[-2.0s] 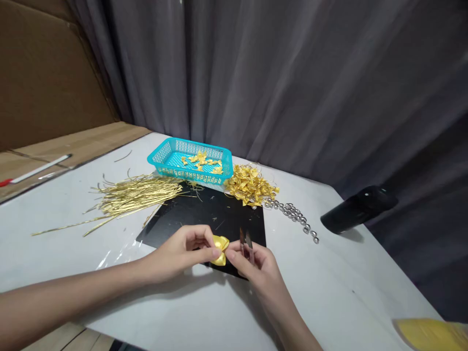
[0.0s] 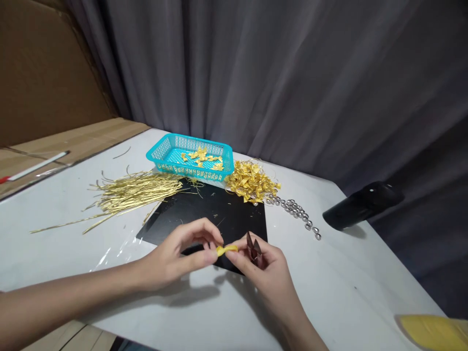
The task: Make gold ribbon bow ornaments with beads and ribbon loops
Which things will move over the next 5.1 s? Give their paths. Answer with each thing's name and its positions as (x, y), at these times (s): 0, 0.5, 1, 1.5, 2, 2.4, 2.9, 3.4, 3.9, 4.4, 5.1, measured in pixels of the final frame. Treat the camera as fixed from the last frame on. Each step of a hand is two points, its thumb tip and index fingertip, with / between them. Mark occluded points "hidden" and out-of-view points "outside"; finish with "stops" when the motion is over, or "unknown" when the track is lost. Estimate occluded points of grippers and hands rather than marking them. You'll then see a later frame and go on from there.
gold ribbon bow: (223, 250) (216, 231) (215, 227) (216, 229) (216, 230) (216, 231) (217, 232) (216, 233) (216, 233) (214, 229) (213, 243)
pink thread snips: (254, 250) (246, 234) (238, 244) (234, 245) (233, 244) (232, 244) (233, 245) (232, 245) (232, 243) (254, 238) (250, 239)
left hand: (222, 254)/(222, 247) (215, 228)/(208, 233) (213, 225)/(206, 231) (211, 226)/(208, 234) (213, 227)/(208, 233) (213, 227)/(208, 234) (213, 226)/(209, 234) (215, 229)/(210, 235) (214, 228)/(209, 233) (211, 224)/(206, 232) (212, 234)/(211, 232)
right hand: (228, 250)/(226, 255) (247, 240)/(238, 227) (232, 249)/(235, 237) (232, 251)/(230, 238) (232, 249)/(228, 242) (232, 248)/(228, 242) (231, 246)/(228, 242) (232, 249)/(228, 245) (234, 248)/(232, 244) (248, 236)/(249, 237) (251, 238)/(247, 238)

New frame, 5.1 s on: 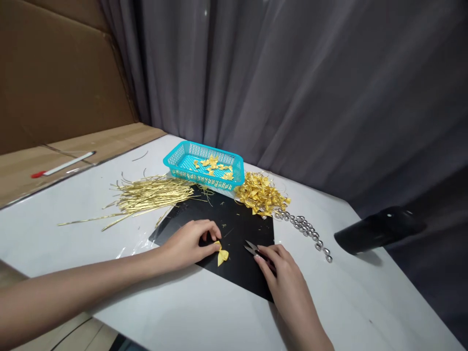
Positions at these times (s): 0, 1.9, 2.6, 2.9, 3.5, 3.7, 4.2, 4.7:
needle with gold thread: hidden outside (269, 252) (271, 254) (333, 259) (327, 262) (327, 240) (232, 243)
left hand: (222, 244)/(221, 242) outside (279, 250)/(272, 257) (282, 254)/(274, 267) (219, 265)/(211, 270) (212, 263)/(203, 268) (222, 246)/(222, 240) (222, 243)/(218, 241)
right hand: (260, 253)/(255, 252) (253, 257)/(252, 253) (279, 257)/(271, 249) (280, 253)/(273, 252) (394, 253)/(390, 258) (411, 256)/(413, 265) (343, 229)/(339, 229) (236, 247)/(233, 256)

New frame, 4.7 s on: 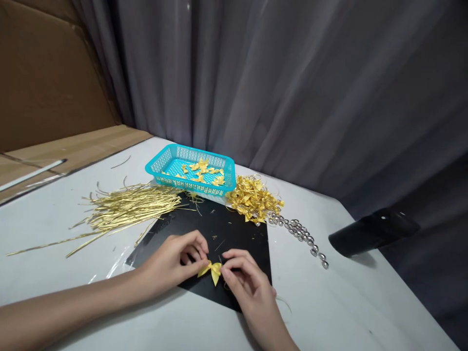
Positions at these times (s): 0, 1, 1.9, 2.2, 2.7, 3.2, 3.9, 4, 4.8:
gold ribbon bow: (211, 269) (215, 281) (209, 277) (209, 276) (209, 276) (210, 275) stops
needle with gold thread: (222, 261) (218, 280) (214, 282) (214, 283) (214, 282) (213, 281) (211, 281) (211, 280) (214, 284)
left hand: (210, 262)/(206, 258) (215, 273)/(209, 282) (203, 266)/(199, 274) (204, 265)/(200, 272) (201, 266)/(201, 273) (201, 267)/(198, 278) (202, 270)/(204, 281) (202, 272)/(205, 281) (197, 269)/(204, 271)
right hand: (225, 268)/(222, 277) (225, 280)/(218, 288) (221, 283)/(218, 302) (219, 285)/(218, 304) (219, 287)/(219, 307) (218, 288)/(218, 306) (218, 291)/(213, 308) (218, 291)/(214, 308) (222, 298)/(216, 288)

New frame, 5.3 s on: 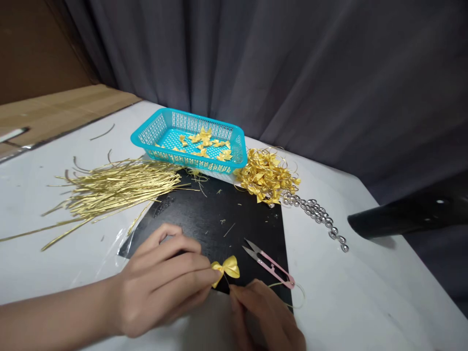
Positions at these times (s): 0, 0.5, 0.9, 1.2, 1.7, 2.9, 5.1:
gold ribbon bow: (224, 268) (224, 263) (215, 261) (215, 261) (217, 262) (220, 267) outside
needle with gold thread: (227, 281) (230, 276) (224, 276) (222, 276) (222, 274) (219, 282) (297, 286)
left hand: (210, 277)/(218, 275) (212, 257)/(220, 264) (210, 254)/(210, 261) (209, 254)/(209, 262) (208, 259)/(210, 268) (211, 266)/(217, 270) outside
right hand: (238, 297)/(233, 290) (244, 289)/(234, 298) (233, 282)/(231, 301) (231, 280)/(229, 301) (229, 280)/(230, 301) (220, 287)/(216, 283) (394, 231)/(392, 234)

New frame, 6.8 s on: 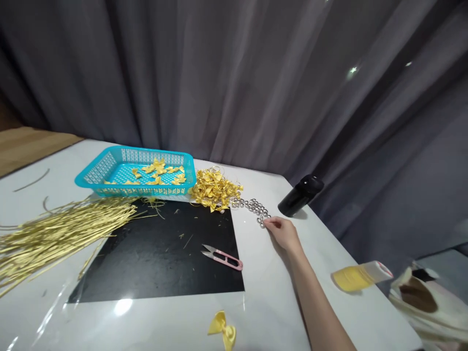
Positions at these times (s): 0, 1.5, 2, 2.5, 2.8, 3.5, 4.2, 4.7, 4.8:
gold ribbon bow: (223, 330) (223, 330) (242, 295) (232, 290) (218, 288) (199, 274) (191, 300) (194, 306) (195, 307)
needle with gold thread: (262, 230) (266, 219) (267, 232) (287, 224) (294, 217) (296, 188) (204, 276) (194, 282) (195, 282)
silver bead: (263, 224) (248, 234) (257, 261) (266, 284) (247, 297) (214, 287) (186, 286) stops
right hand: (264, 217)/(265, 216) (274, 205)/(275, 204) (281, 185)/(277, 184) (309, 168)/(303, 169) (340, 149)/(337, 157) (383, 74)/(387, 84) (221, 275)/(220, 284) (199, 292)/(196, 305) (199, 294)/(197, 307)

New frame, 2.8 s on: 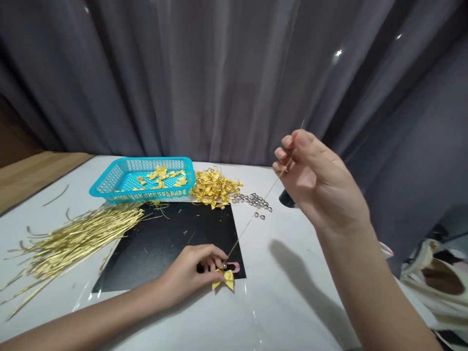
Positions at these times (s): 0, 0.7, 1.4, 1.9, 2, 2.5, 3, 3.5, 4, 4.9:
gold ribbon bow: (224, 279) (206, 267) (201, 291) (204, 297) stops
needle with gold thread: (265, 198) (266, 173) (200, 260) (198, 270) stops
silver bead: (224, 265) (200, 261) (190, 274) (189, 274) stops
left hand: (227, 278)/(227, 264) (195, 266)/(200, 267) (181, 292)/(189, 294) (184, 291)/(188, 293) (183, 292)/(187, 295) (184, 290)/(188, 296) (184, 286)/(187, 294) (185, 286)/(187, 292) (184, 284)/(187, 293) (186, 280)/(184, 290)
right hand: (293, 135)/(293, 141) (310, 69)/(313, 77) (215, 258)/(214, 265) (202, 279)/(200, 290) (202, 280)/(201, 292) (203, 283)/(203, 296) (201, 281)/(201, 296) (200, 281)/(201, 296) (201, 279)/(202, 296) (196, 282)/(201, 295)

